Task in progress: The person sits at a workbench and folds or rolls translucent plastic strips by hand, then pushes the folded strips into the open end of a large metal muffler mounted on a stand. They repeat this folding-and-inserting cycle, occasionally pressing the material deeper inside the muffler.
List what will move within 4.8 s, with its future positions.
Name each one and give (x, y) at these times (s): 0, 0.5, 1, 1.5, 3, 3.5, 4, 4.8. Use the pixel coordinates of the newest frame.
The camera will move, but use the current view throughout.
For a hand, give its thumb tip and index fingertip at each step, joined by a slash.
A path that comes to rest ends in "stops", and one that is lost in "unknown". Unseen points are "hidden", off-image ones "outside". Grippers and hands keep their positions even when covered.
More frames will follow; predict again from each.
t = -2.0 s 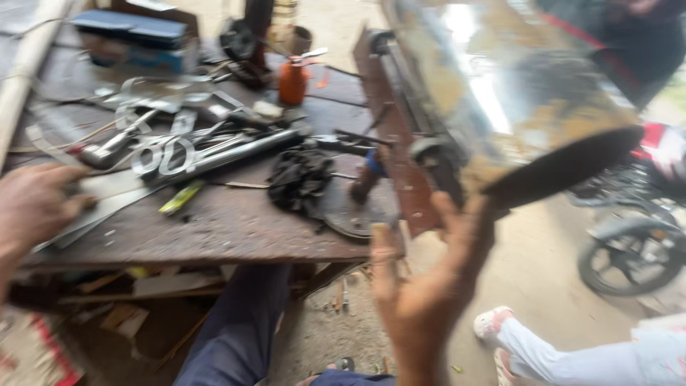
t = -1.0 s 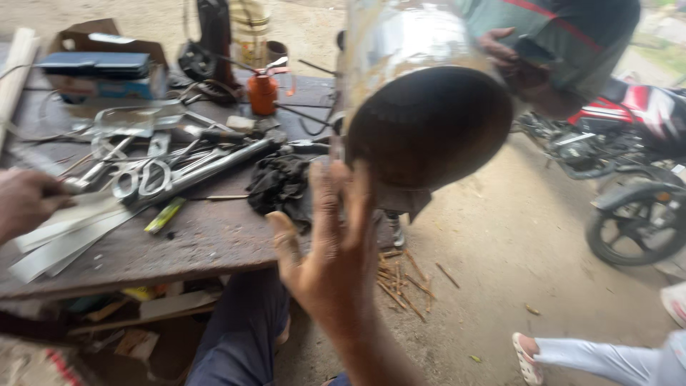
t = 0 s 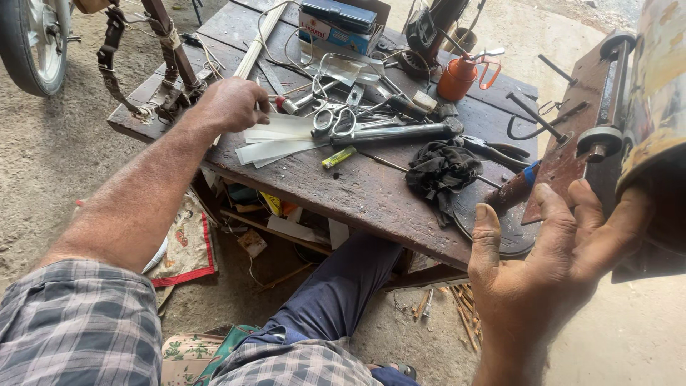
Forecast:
translucent plastic strip: (281, 128) (313, 127) (444, 346) (446, 356) hidden (427, 343) (466, 376) (467, 355)
left hand: (278, 126)/(273, 117) (293, 124)/(291, 125) (405, 327)/(407, 324) (415, 344)/(424, 346) (683, 208)/outside unknown
right hand: (485, 211)/(536, 205) (477, 210)/(535, 193) (455, 358)/(472, 318) outside/(484, 345) unknown

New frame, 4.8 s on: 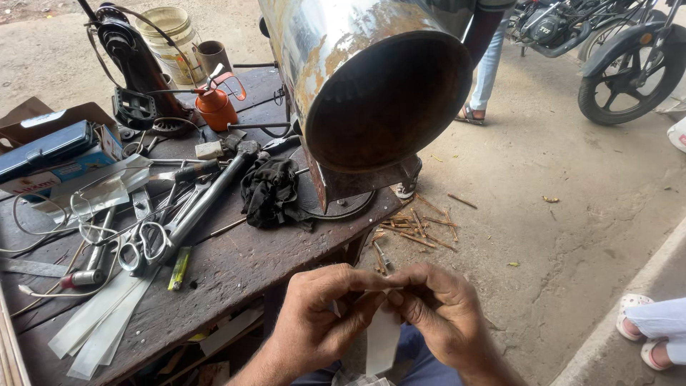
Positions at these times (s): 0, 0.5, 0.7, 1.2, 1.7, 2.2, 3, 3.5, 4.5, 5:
translucent plastic strip: (383, 332) (375, 341) (374, 341) (378, 340) (387, 331) (380, 332) (377, 336) (376, 316) (384, 325) (359, 293)
left hand: (373, 300)/(380, 286) (370, 317)/(380, 302) (376, 317)/(377, 296) (380, 314)/(380, 298) (392, 310)/(386, 278) (383, 297)/(384, 284) (380, 310)/(378, 300) (366, 296)/(361, 295) (381, 313)/(373, 308) (370, 295)/(362, 295)
right hand: (399, 298)/(390, 282) (391, 306)/(383, 294) (392, 308)/(385, 294) (393, 311)/(391, 297) (409, 294)/(405, 283) (406, 304)/(399, 287) (391, 310)/(392, 298) (399, 291)/(398, 288) (394, 312)/(393, 304) (415, 273)/(411, 273)

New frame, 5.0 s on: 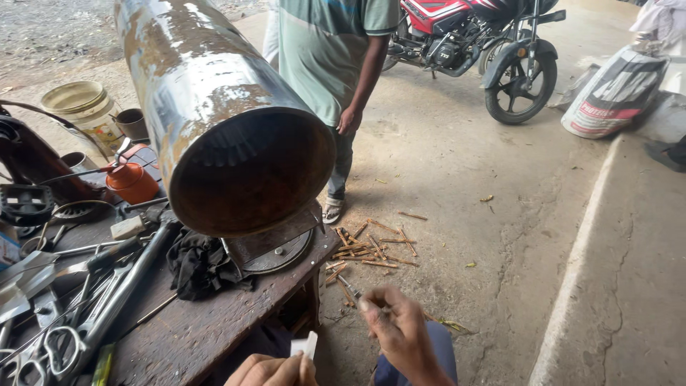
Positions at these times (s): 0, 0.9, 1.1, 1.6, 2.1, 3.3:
translucent plastic strip: (304, 350) (340, 342) (354, 376) outside outside (339, 361)
left hand: (318, 347)/(307, 351) (331, 321)/(323, 288) (342, 335)/(341, 308) (341, 352)/(342, 334) (345, 354)/(341, 335) (330, 349)/(325, 349)
right hand: (360, 310)/(358, 311) (360, 342)/(360, 302) (361, 329)/(353, 308) (362, 342)/(356, 327) (359, 341)/(357, 332) (339, 351)/(348, 347)

